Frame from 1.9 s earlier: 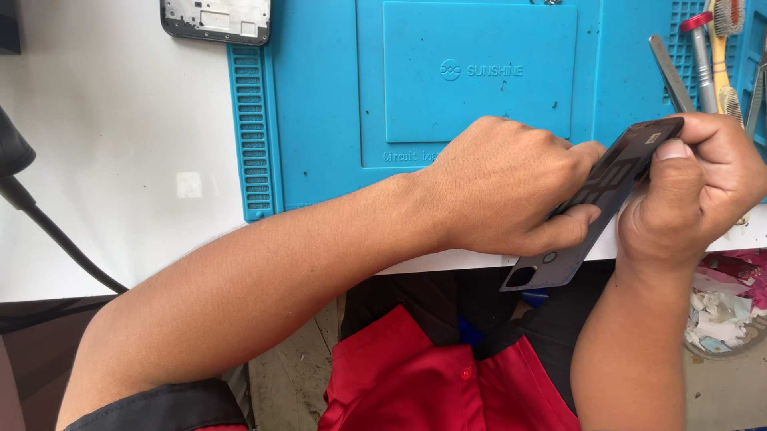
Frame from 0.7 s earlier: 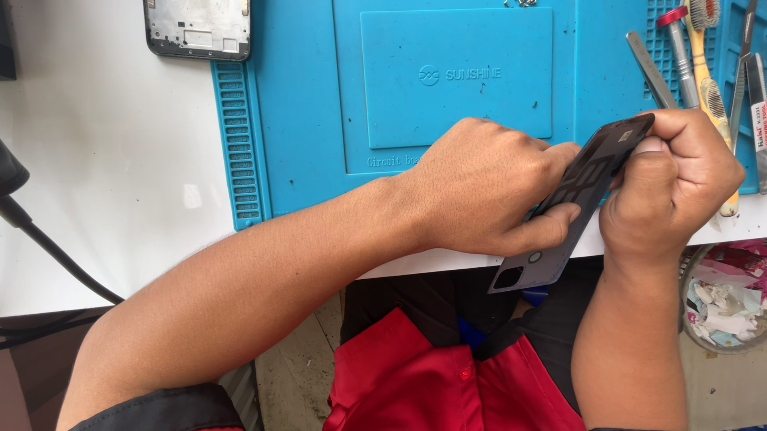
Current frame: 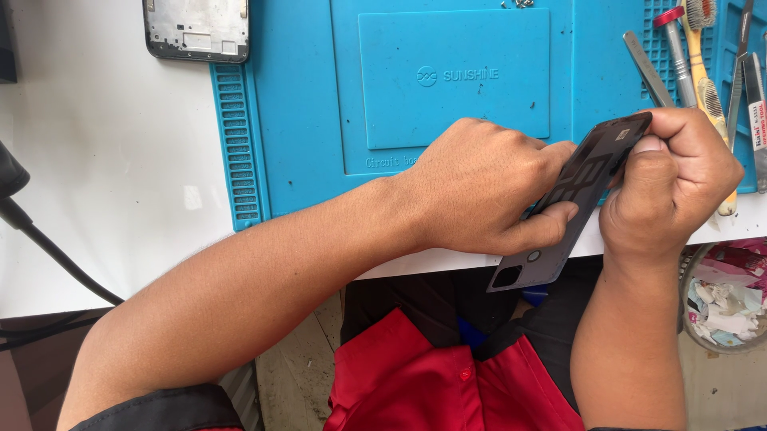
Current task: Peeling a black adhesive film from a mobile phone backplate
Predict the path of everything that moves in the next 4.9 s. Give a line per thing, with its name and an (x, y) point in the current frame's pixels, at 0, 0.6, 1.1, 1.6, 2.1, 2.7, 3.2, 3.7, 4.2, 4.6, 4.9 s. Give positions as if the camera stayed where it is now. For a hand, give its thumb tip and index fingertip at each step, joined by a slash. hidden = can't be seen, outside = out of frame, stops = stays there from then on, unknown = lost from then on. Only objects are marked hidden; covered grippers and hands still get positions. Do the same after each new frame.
dark phone backplate: (569, 200) (571, 200) (571, 199) (572, 198) (573, 199) (574, 199) (577, 197) (589, 191) (589, 190) (593, 190) (582, 194)
left hand: (566, 210)/(543, 179) (567, 207)/(538, 176) (567, 209)/(546, 174) (565, 208)/(543, 175) (565, 208)/(545, 175) (568, 208)/(546, 178) (570, 207)/(545, 177) (575, 206)/(545, 175) (575, 206)/(548, 175) (575, 207)/(557, 173) (573, 204)/(544, 179)
right hand: (644, 142)/(624, 136) (648, 142)/(628, 133) (650, 142)/(630, 134) (650, 142)/(634, 136) (651, 142)/(631, 134) (652, 143)/(636, 135) (657, 144)/(644, 141) (684, 138)/(653, 148) (683, 136)/(658, 161) (693, 137)/(650, 152) (651, 142)/(622, 145)

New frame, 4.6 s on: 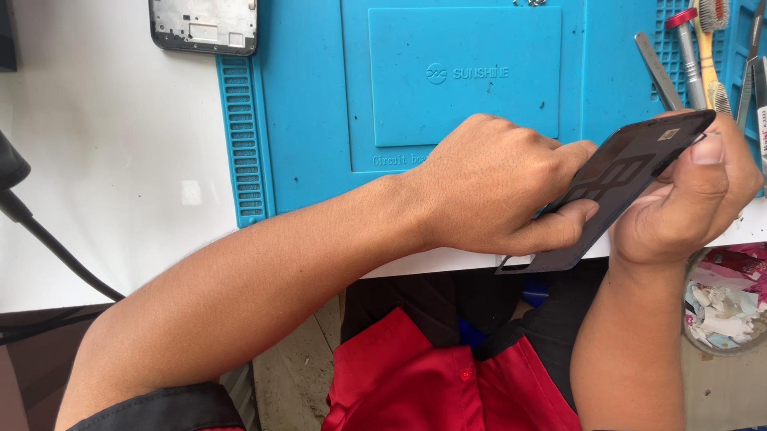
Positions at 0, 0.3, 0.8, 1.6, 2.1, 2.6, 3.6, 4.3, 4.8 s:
dark phone backplate: (603, 193) (592, 197) (573, 205) (585, 208) (593, 207) (597, 197) (606, 189) (600, 196) (592, 195)
left hand: (586, 210)/(568, 175) (584, 206)/(555, 181) (569, 206)/(538, 184) (600, 200)/(544, 199) (607, 200)/(547, 202) (612, 193)/(551, 192) (623, 186)/(556, 191) (628, 185)/(564, 193) (609, 188)/(549, 193)
right hand: (705, 141)/(660, 155) (665, 146)/(632, 147) (646, 142)/(632, 168) (644, 144)/(634, 161) (648, 145)/(642, 153) (654, 134)/(635, 144) (693, 132)/(645, 149) (652, 139)/(641, 152) (634, 140)/(631, 148)

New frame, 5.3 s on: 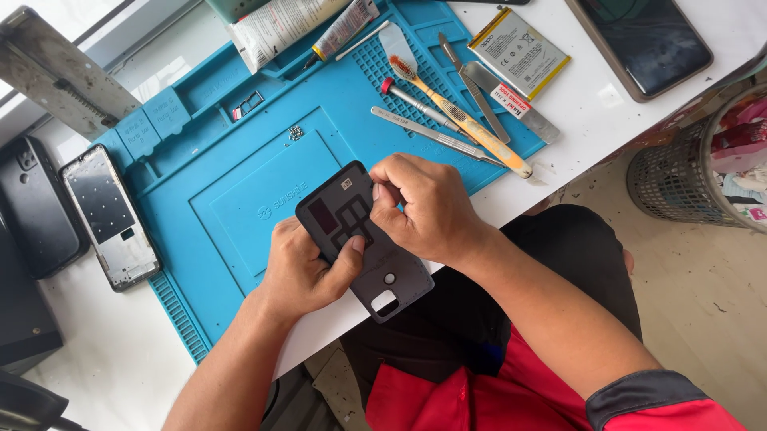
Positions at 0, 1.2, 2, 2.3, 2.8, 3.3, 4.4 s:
dark phone backplate: (364, 241) (360, 240) (335, 246) (334, 242) (338, 245) (361, 253) (346, 252)
left hand: (356, 232)/(335, 257) (348, 235)/(333, 256) (329, 226)/(309, 256) (325, 224)/(312, 256) (330, 229)/(317, 257) (349, 251)/(318, 263) (340, 242)/(321, 256)
right hand: (378, 183)/(378, 190) (375, 185)/(376, 193) (369, 188)/(366, 200) (374, 183)/(370, 198) (374, 179)/(369, 185) (374, 186)/(379, 193) (388, 187)/(382, 192)

